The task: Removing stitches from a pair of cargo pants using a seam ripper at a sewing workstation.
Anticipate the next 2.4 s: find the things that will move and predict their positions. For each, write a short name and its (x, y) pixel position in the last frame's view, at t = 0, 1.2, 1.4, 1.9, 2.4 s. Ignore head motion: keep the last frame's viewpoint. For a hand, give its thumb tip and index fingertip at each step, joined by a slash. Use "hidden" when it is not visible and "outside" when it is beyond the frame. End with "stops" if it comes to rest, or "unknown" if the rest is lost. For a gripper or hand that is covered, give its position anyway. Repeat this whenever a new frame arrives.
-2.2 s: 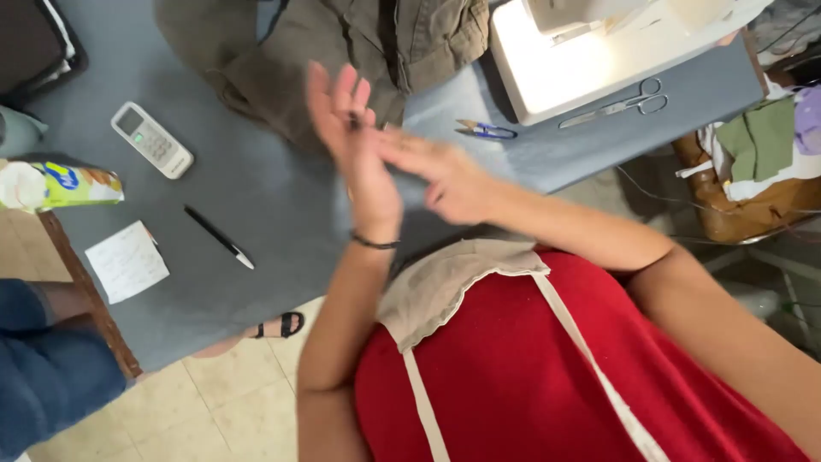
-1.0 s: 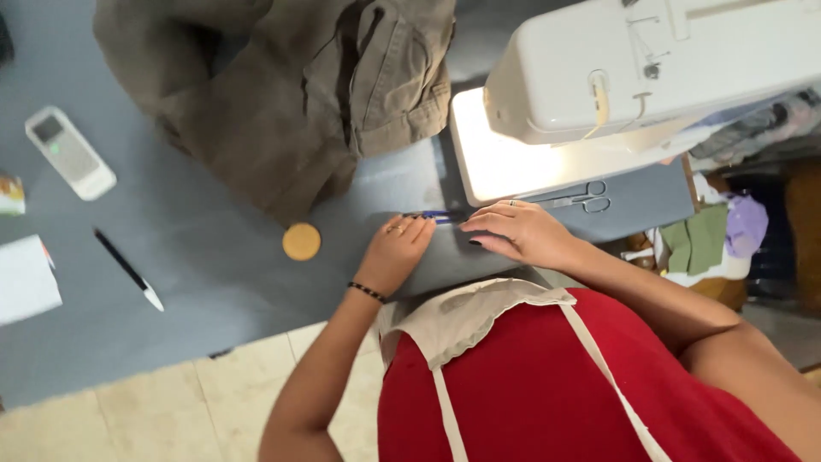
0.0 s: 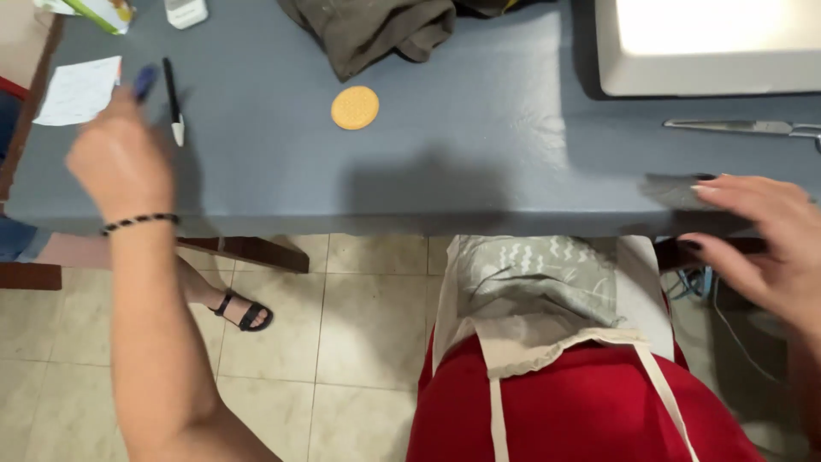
blue thread snips: (142, 85) hidden hidden (236, 108) hidden
round yellow biscuit: (355, 108) (380, 206) (440, 235) (702, 404) hidden
silver scissors: (757, 127) (757, 127) (757, 127) (757, 127) (776, 159)
left hand: (126, 137)/(134, 115) (370, 233)/(388, 192) (410, 261)/(440, 206) (638, 410)/(673, 371) (634, 340)/(683, 326)
right hand: (688, 236)/(702, 191) (627, 336)/(639, 293) (674, 316)/(671, 278) (743, 156)/(735, 133) outside/(805, 149)

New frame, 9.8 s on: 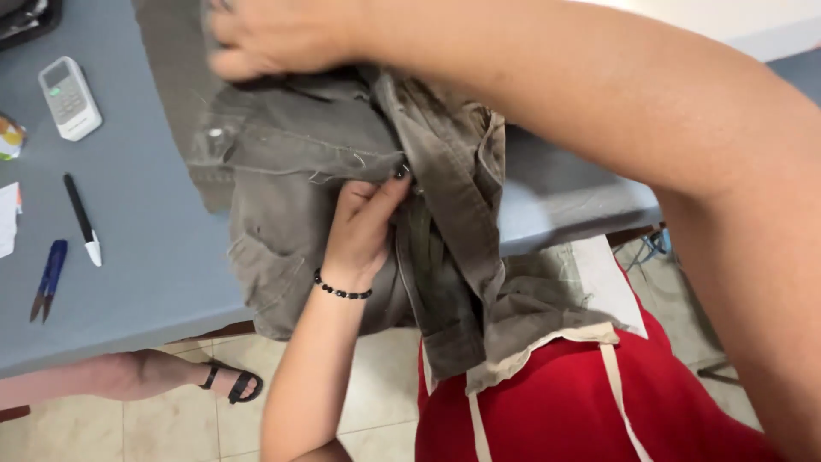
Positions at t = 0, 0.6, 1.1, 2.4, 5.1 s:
olive cargo pants: (353, 173) (358, 165) (356, 168) (384, 167) hidden
left hand: (407, 177)/(418, 190) (378, 149)/(363, 203) (436, 205)/(395, 223) (475, 256)/(444, 236) (115, 165)/outside
right hand: (231, 65)/(237, 53) (495, 164)/(515, 131) (429, 144)/(438, 142) (496, 206)/(521, 187) unknown

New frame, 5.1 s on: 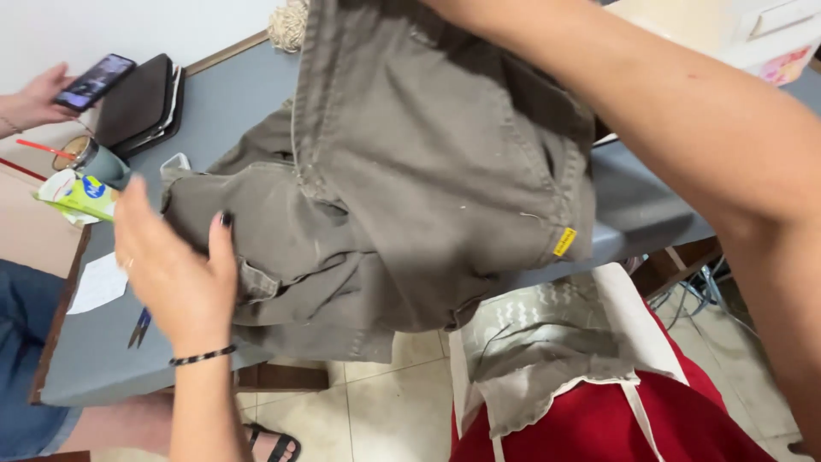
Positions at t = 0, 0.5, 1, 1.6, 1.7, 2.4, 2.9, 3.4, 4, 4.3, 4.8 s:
olive cargo pants: hidden (393, 200) (339, 208) (356, 228) (364, 230) (377, 232) (374, 229) (381, 224) (382, 215) (378, 223) (368, 220)
left hand: (217, 215)/(155, 189) (361, 191)/(354, 174) (433, 240)/(404, 276) (451, 250)/(442, 253) (456, 249)/(444, 259) (464, 240)/(456, 246) (464, 236)/(459, 234) (459, 238)/(455, 234) (445, 202)/(431, 243) (460, 214)/(451, 226) (462, 221)/(452, 209)

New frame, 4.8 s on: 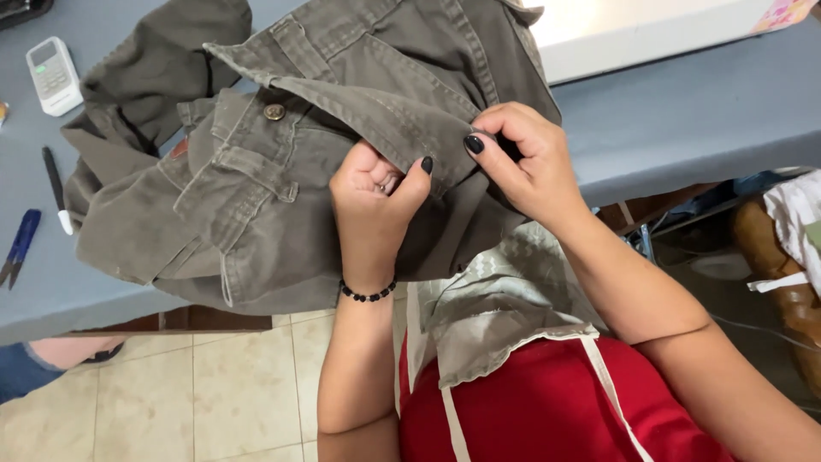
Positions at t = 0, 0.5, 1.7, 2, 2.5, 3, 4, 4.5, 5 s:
olive cargo pants: (308, 148) (323, 149) (444, 93) (338, 93) (306, 135) (299, 144) (277, 145) (282, 150) (291, 141)
left hand: (427, 160)/(415, 144) (432, 156)/(420, 137) (387, 198)/(370, 205) (403, 158)/(370, 151) (404, 165)/(390, 154) (399, 165)/(387, 156) (399, 163)/(397, 150) (404, 160)/(396, 139) (405, 161)/(379, 174)
right hand: (471, 139)/(472, 143) (477, 136)/(477, 142) (495, 118)/(485, 110) (475, 112)/(470, 107) (462, 135)/(464, 136) (433, 149)/(432, 145) (420, 156)/(421, 151) (467, 167)/(465, 181) (432, 149)/(440, 171)

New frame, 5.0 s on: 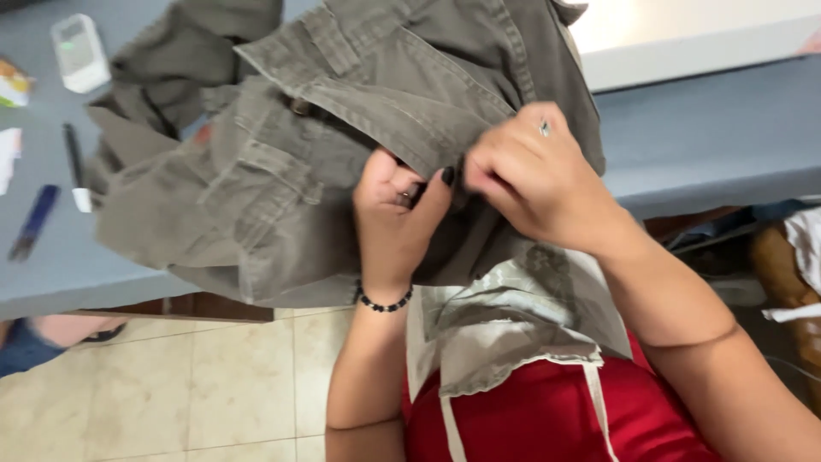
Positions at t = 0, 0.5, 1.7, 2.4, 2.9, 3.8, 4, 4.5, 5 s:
olive cargo pants: (340, 148) (345, 136) (365, 128) (340, 149) (322, 162) (317, 169) stops
blue thread snips: (33, 222) (33, 222) (474, 307) (518, 137) (484, 125) (476, 136) stops
left hand: (445, 171)/(418, 182) (95, 145)/(183, 151) (419, 381)/(441, 350) (471, 156)/(472, 137) (444, 142)/(451, 79) (438, 146)/(445, 84) stops
right hand: (477, 162)/(483, 184) (500, 183)/(499, 179) (563, 291)/(462, 281) (518, 142)/(508, 151) (485, 122)/(487, 129) (477, 133)/(483, 137) stops

